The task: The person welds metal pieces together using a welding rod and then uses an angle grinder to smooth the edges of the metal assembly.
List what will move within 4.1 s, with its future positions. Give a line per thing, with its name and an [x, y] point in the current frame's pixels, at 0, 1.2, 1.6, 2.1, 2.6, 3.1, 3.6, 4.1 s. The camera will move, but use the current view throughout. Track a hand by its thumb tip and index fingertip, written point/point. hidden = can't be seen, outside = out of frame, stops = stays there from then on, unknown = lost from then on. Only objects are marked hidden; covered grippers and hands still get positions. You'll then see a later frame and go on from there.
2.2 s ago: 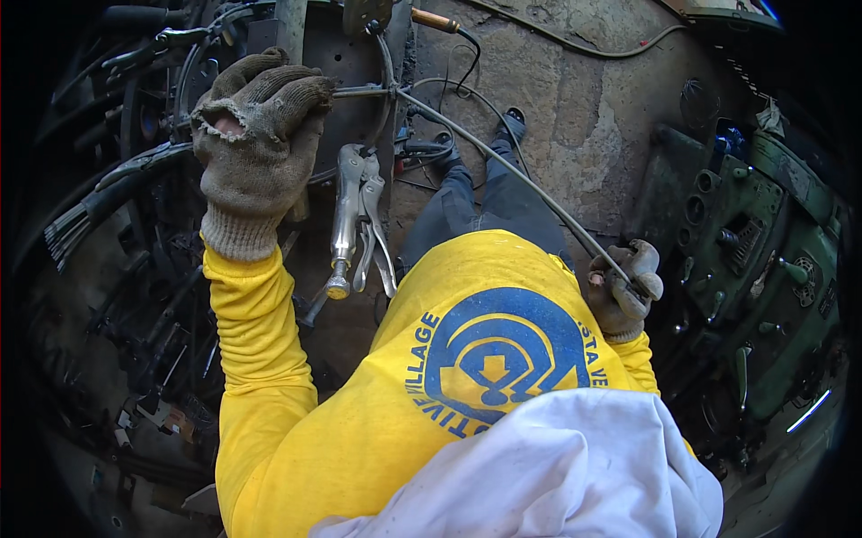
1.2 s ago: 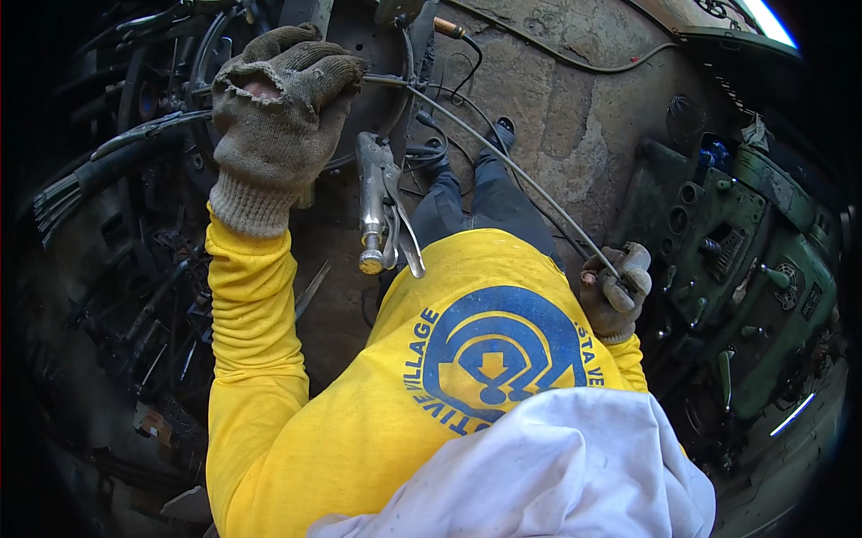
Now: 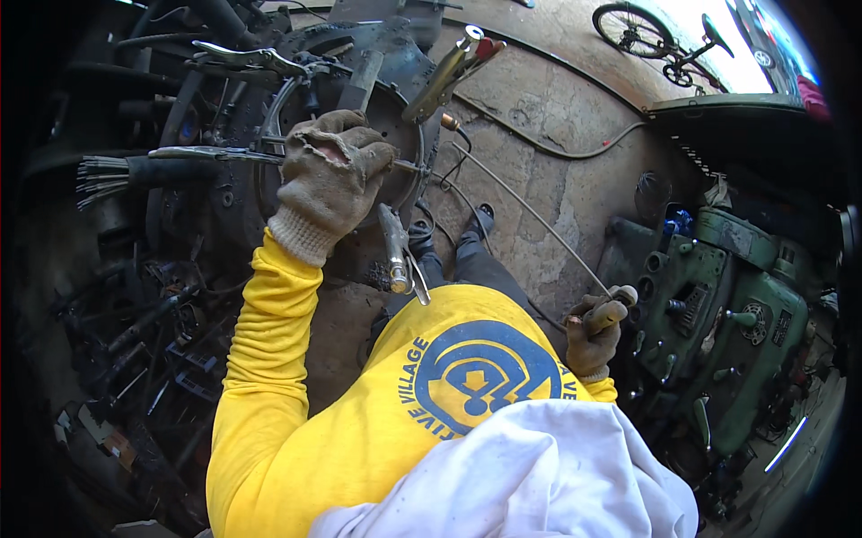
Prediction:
electrode holder with welding rod: [605, 315] outside outside outside outside outside outside outside
right hand: [570, 318]/[583, 303] outside outside outside outside outside outside outside

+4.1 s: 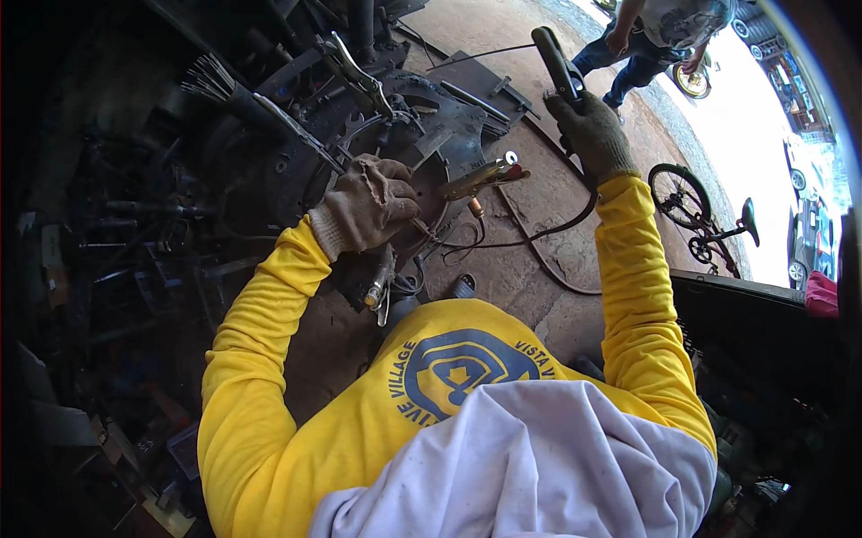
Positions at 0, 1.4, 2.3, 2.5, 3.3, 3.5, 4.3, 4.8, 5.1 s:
electrode holder with welding rod: [564, 81] [557, 86] [577, 186] [566, 146] [569, 110] [567, 112] [597, 151] [569, 401] [516, 420]
left hand: [405, 220]/[410, 210] [406, 220]/[409, 210] [392, 208]/[406, 204] [395, 213]/[408, 205] [399, 216]/[410, 206] [396, 214]/[408, 204] [399, 216]/[409, 204] [403, 209]/[416, 202] [401, 205]/[414, 199]
right hand: [542, 101]/[557, 113] [539, 107]/[557, 121] [549, 113]/[546, 136] [550, 116]/[554, 132] [552, 116]/[559, 125] [554, 118]/[555, 123] [570, 162]/[574, 163] [537, 392]/[548, 381] [478, 417]/[492, 405]

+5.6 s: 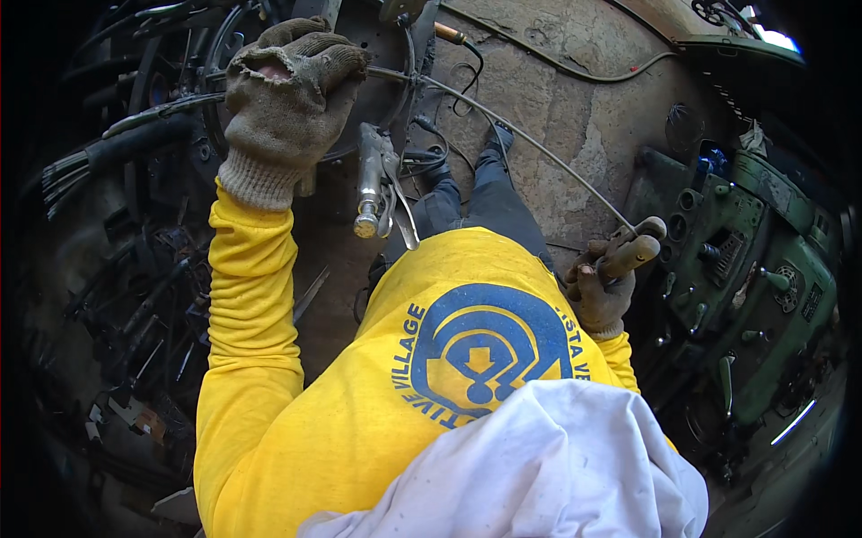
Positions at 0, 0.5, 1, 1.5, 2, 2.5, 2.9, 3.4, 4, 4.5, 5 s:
electrode holder with welding rod: [625, 257] [626, 262] [623, 258] [623, 256] [642, 261] [642, 259] [639, 255] [652, 233] [668, 205] [666, 195] [667, 198]
left hand: [343, 73]/[354, 52] [348, 74]/[360, 53] [349, 71]/[358, 51] [335, 80]/[340, 51] [353, 76]/[370, 57] [349, 84]/[358, 65] [350, 83]/[358, 64] [350, 86]/[356, 69] [346, 100]/[356, 76] [347, 108]/[355, 82] [342, 94]/[351, 66]
right hand: [580, 269]/[592, 248] [578, 272]/[589, 253] [578, 268]/[589, 248] [578, 275]/[588, 249] [592, 271]/[602, 247] [591, 267]/[604, 248] [591, 269]/[603, 250] [605, 253]/[613, 231] [627, 233]/[631, 206] [628, 225]/[633, 197] [631, 229]/[635, 200]

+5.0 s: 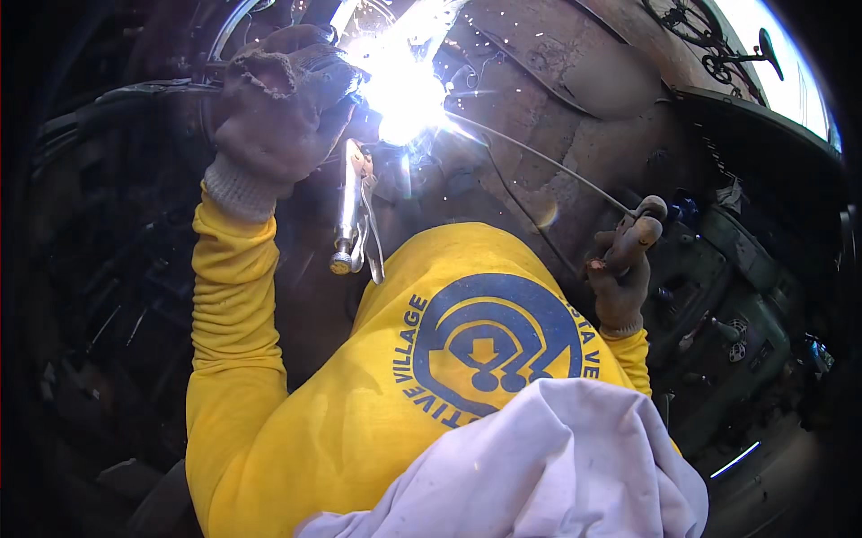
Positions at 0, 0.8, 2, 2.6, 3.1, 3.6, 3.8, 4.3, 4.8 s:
electrode holder with welding rod: [632, 242] [633, 242] [645, 252] [662, 254] [655, 250] [649, 245] [643, 248] [608, 259] [608, 256]
right hand: [590, 265]/[599, 238] [588, 262]/[597, 238] [600, 265]/[608, 245] [635, 252]/[644, 235] [626, 249]/[628, 233] [621, 247]/[621, 231] [607, 255]/[610, 239] [565, 276]/[573, 254] [564, 276]/[574, 253]

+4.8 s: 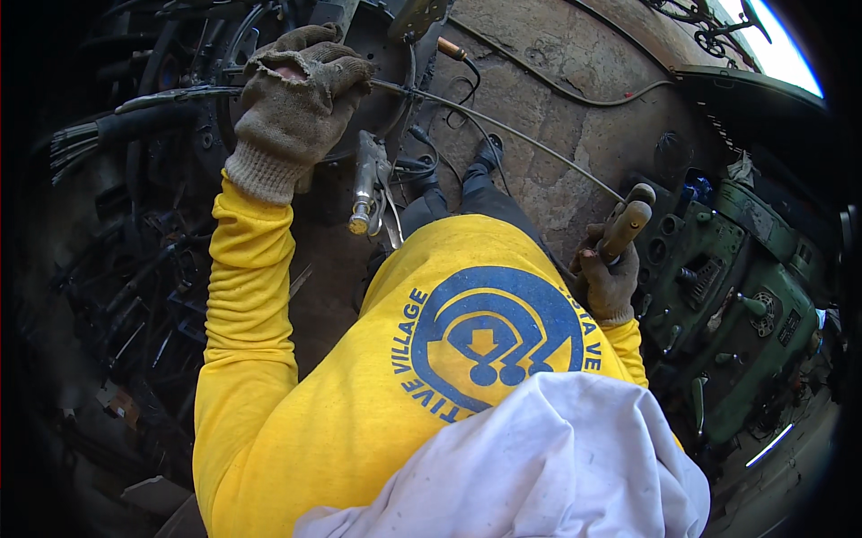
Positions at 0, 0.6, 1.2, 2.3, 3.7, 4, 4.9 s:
electrode holder with welding rod: [624, 229] [624, 221] [661, 216] [646, 210] [657, 219] [643, 223] [636, 224]
right hand: [583, 253]/[590, 230] [586, 251]/[592, 226] [614, 243]/[620, 219] [608, 240]/[613, 217] [614, 245]/[621, 222] [602, 249]/[610, 226] [595, 250]/[603, 226]

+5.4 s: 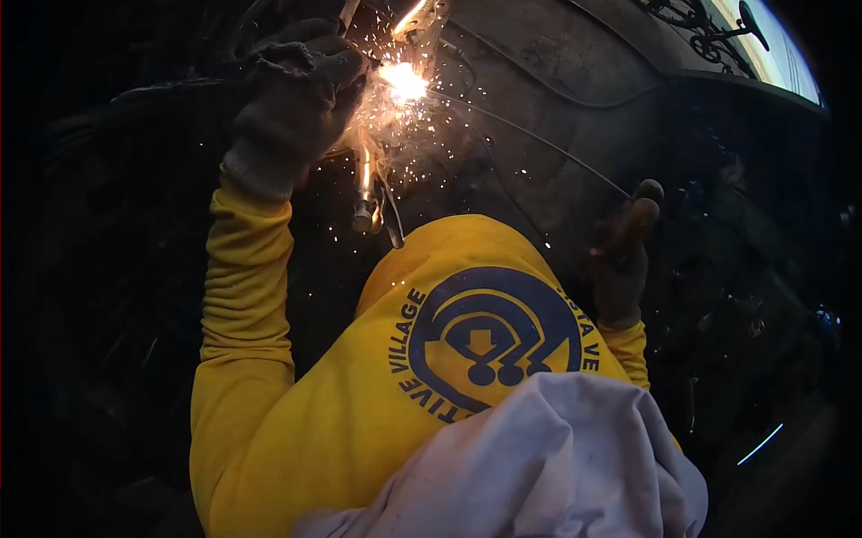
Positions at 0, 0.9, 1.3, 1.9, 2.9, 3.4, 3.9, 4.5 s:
electrode holder with welding rod: [630, 226] [665, 238] [684, 198] [677, 56] hidden hidden hidden hidden
left hand: [348, 104]/[367, 77] [357, 60]/[368, 44] [344, 64]/[353, 43] [253, 113]/[239, 77] [482, 77]/[459, 61] [428, 80]/[409, 89] [300, 50]/[289, 67] [274, 87]/[284, 118]
right hand: [587, 250]/[596, 229] [637, 236]/[649, 217] [657, 197]/[657, 180] [664, 58]/[653, 54] unknown

